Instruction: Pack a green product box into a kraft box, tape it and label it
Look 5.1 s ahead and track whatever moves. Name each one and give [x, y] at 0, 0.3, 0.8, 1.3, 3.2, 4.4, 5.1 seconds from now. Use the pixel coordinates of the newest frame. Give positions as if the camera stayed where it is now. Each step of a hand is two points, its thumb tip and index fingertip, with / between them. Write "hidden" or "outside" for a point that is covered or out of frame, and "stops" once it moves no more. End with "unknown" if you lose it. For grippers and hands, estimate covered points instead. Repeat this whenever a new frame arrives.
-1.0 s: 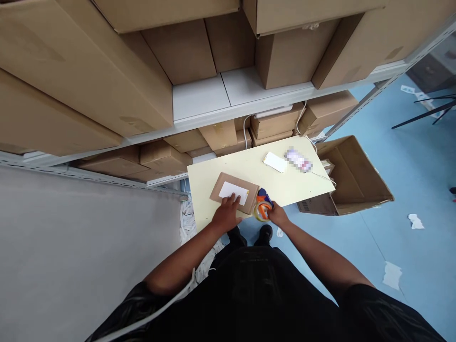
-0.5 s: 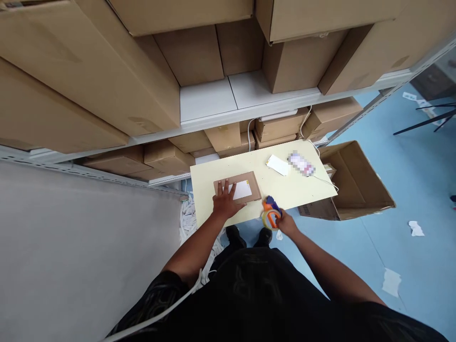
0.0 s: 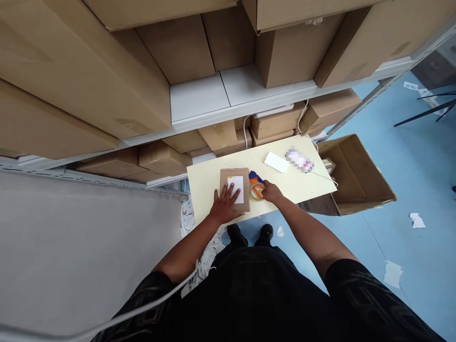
blue and orange tape dispenser: [256, 186] [272, 209] [264, 210] [271, 217] [266, 189] [232, 88] [230, 87]
left hand: [241, 214]/[240, 190] [246, 207]/[239, 186] [247, 203]/[239, 184] [233, 193]/[234, 184] [213, 203]/[210, 195] [207, 215]/[207, 211] [217, 204]/[211, 197]
right hand: [265, 192]/[263, 185] [279, 215]/[276, 205] [268, 208]/[262, 205] [277, 217]/[274, 213] [263, 189]/[265, 190] [252, 96]/[250, 107] [251, 195]/[249, 182]

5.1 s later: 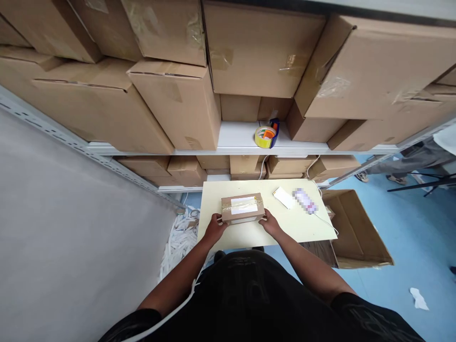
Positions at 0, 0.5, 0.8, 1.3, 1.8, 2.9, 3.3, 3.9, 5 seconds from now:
small kraft box with white label: [243, 207] [240, 210] [240, 211] [240, 212] [241, 211] [248, 198] stops
white label paper: [284, 198] [284, 198] [284, 198] [284, 198] [284, 198] [284, 196] [286, 194] [297, 205] [292, 194]
left hand: [228, 223]/[223, 214] [225, 215]/[222, 208] [225, 216]/[224, 209] [224, 220]/[224, 211] [225, 220]/[224, 210] [278, 190]/[275, 191] [280, 188]/[278, 190] [296, 201]/[298, 200] [291, 187]/[291, 188]
right hand: [260, 221]/[259, 209] [259, 211]/[259, 207] [256, 211]/[258, 208] [257, 215]/[258, 209] [256, 215]/[259, 209] [292, 218]/[288, 218] [293, 214]/[289, 214] [305, 204]/[303, 209] [303, 198]/[298, 195]

